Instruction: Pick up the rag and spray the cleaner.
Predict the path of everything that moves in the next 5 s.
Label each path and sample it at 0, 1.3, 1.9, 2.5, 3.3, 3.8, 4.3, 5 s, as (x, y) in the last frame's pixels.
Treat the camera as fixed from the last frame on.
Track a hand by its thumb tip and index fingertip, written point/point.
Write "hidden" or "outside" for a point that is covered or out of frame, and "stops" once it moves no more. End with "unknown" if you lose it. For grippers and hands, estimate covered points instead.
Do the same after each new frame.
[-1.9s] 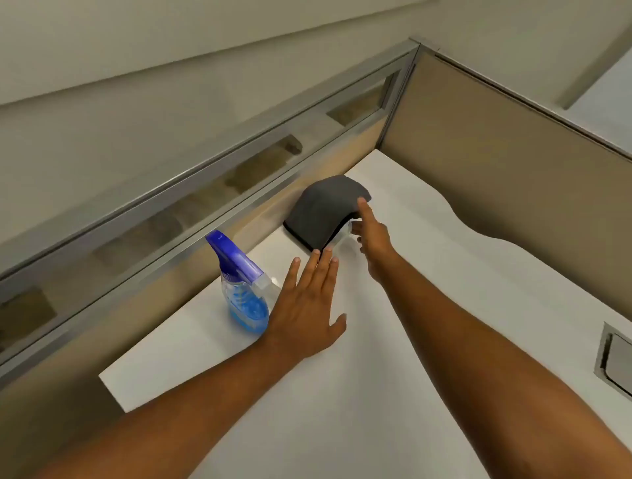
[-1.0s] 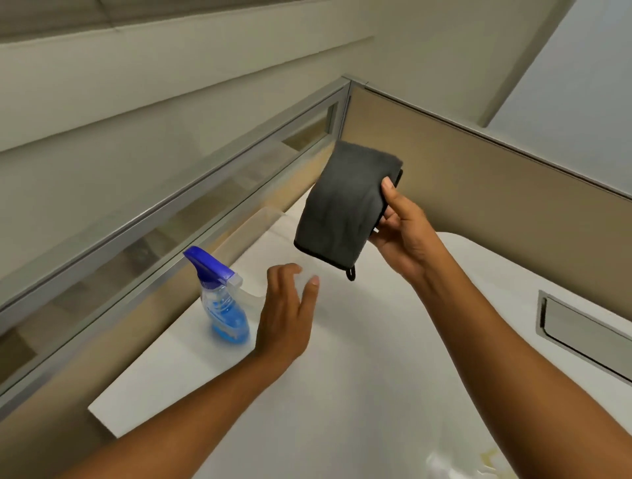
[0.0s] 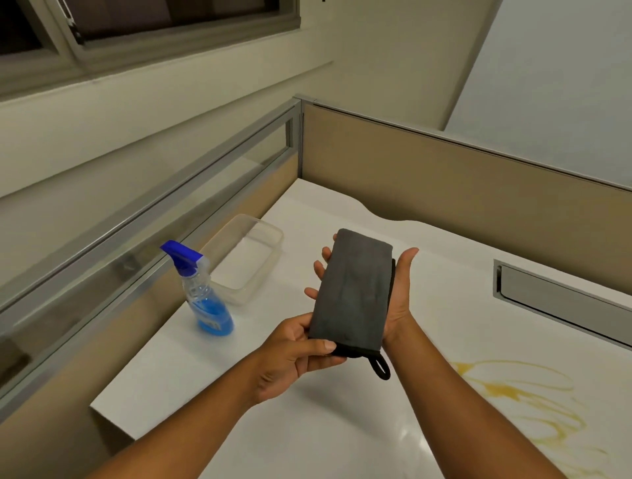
dark gray folded rag: (354, 293) (315, 294) (339, 287) (352, 283) (363, 271) (362, 267) (369, 288) (374, 323)
blue cleaner spray bottle: (202, 293) (208, 308) (262, 323) (275, 347) (273, 358) (340, 314) (215, 330) (202, 322)
left hand: (337, 338)/(343, 315) (227, 297)/(222, 276) (298, 291)/(293, 279) (337, 274)/(316, 271) (330, 289)/(313, 288) (366, 304)/(345, 292) (231, 289)/(227, 290) (216, 290)/(210, 281)
right hand: (399, 244)/(325, 245) (336, 227)/(271, 251) (369, 224)/(309, 239) (378, 224)/(325, 235) (399, 213)/(333, 220) (399, 217)/(328, 225) (409, 231)/(340, 237) (409, 265)/(340, 271)

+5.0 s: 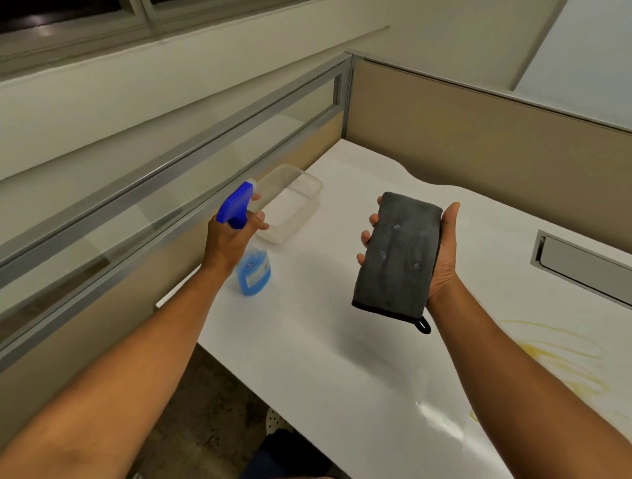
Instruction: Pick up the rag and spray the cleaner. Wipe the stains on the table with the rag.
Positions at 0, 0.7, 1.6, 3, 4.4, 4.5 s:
dark gray folded rag: (400, 258) (516, 395) (602, 456) outside outside outside
blue cleaner spray bottle: (247, 245) (263, 268) hidden hidden hidden hidden
left hand: (261, 216)/(256, 209) (407, 326)/(393, 305) (424, 308)/(428, 276) (422, 312)/(433, 278) (412, 312)/(431, 279) (421, 312)/(431, 277)
right hand: (441, 203)/(373, 209) (603, 360)/(499, 330) outside/(598, 420) (599, 439)/(617, 416) (617, 446)/(630, 416) (628, 398)/outside

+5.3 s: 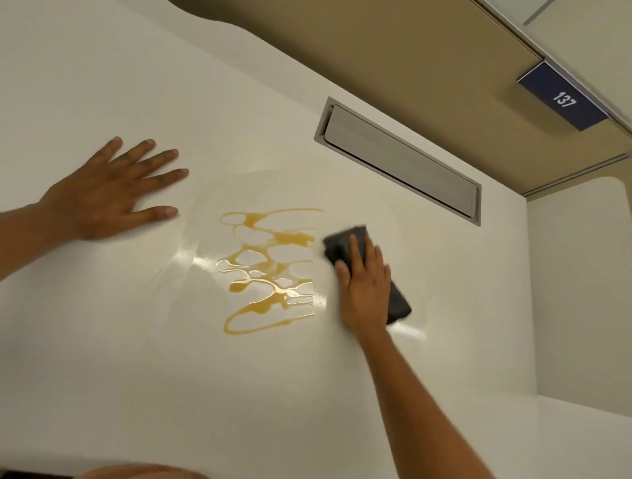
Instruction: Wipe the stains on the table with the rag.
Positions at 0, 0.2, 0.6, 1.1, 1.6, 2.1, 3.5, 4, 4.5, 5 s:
dark gray folded rag: (365, 275) (364, 214) (347, 313) (331, 233) (372, 250) (332, 323) (280, 356) (295, 328) (325, 327) (246, 349)
right hand: (343, 263)/(355, 237) (344, 200)/(357, 181) (323, 314)/(330, 281) (306, 228)/(316, 200) (350, 237)/(363, 215) (306, 322)/(314, 288) (256, 336)/(281, 308) (278, 307)/(305, 285) (315, 303)/(343, 287) (234, 325)/(256, 291)

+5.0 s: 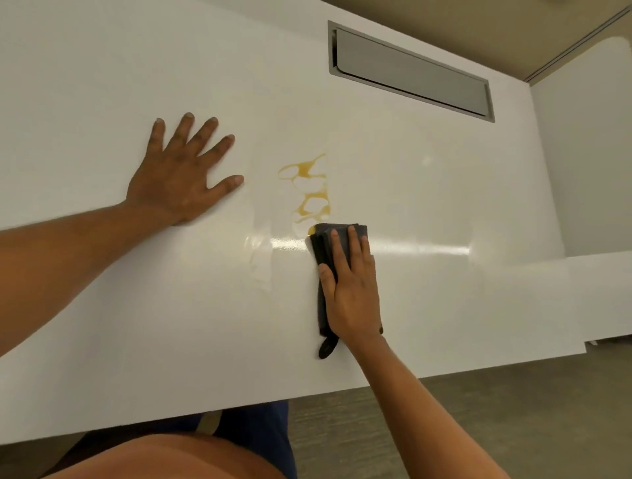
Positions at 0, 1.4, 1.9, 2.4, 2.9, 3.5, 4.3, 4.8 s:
dark gray folded rag: (346, 278) (319, 287) (355, 257) (350, 212) (320, 231) (405, 222) (394, 173) (306, 278)
right hand: (327, 263)/(337, 229) (301, 283)/(293, 248) (342, 247)/(346, 211) (340, 201)/(345, 169) (303, 222)/(300, 188) (396, 213)/(399, 182) (387, 164)/(383, 134) (289, 285)/(262, 258)

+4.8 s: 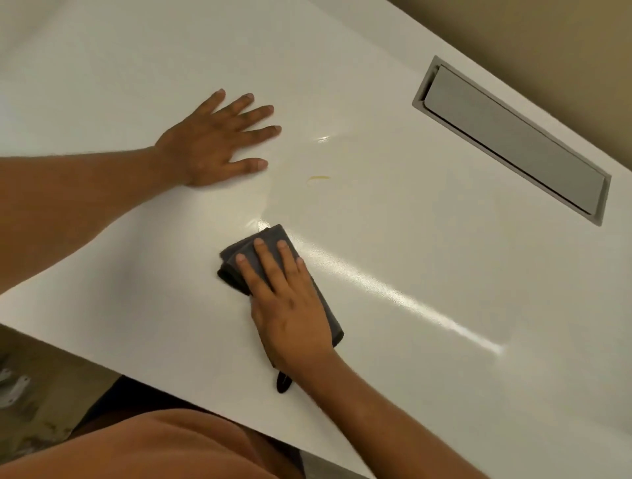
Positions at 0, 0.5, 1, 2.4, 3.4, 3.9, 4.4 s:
dark gray folded rag: (279, 293) (318, 321) (393, 226) (375, 188) (325, 310) (394, 209) (408, 236)
right hand: (260, 292)/(244, 251) (305, 325)/(286, 284) (380, 214)/(383, 179) (358, 177)/(357, 141) (308, 311)/(296, 267) (384, 193)/(394, 157) (398, 225)/(403, 188)

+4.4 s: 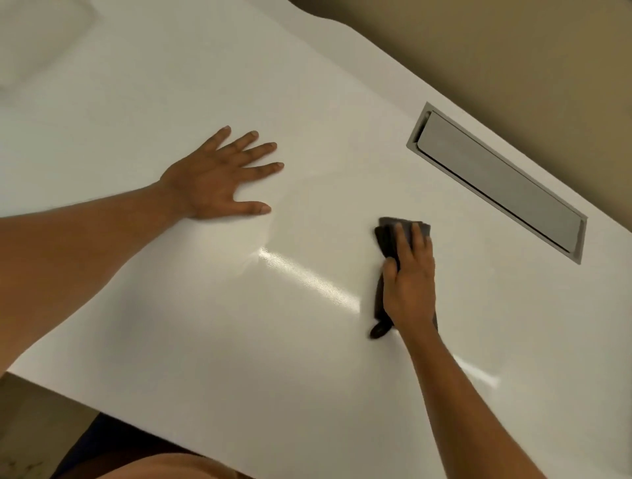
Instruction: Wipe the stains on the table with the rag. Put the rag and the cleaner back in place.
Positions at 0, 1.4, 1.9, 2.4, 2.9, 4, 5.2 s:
dark gray folded rag: (404, 273) (419, 321) (310, 340) (439, 259) (427, 257) (307, 340) (281, 258)
left hand: (271, 207)/(284, 157) (267, 202)/(281, 155) (266, 201)/(280, 156) (268, 203)/(279, 158) (267, 202)/(280, 159) (260, 205)/(269, 168) (202, 238)/(226, 260)
right hand: (394, 261)/(399, 226) (415, 312)/(432, 282) (301, 334)/(320, 285) (436, 248)/(457, 228) (426, 249)/(444, 220) (296, 325)/(324, 299) (299, 243)/(309, 221)

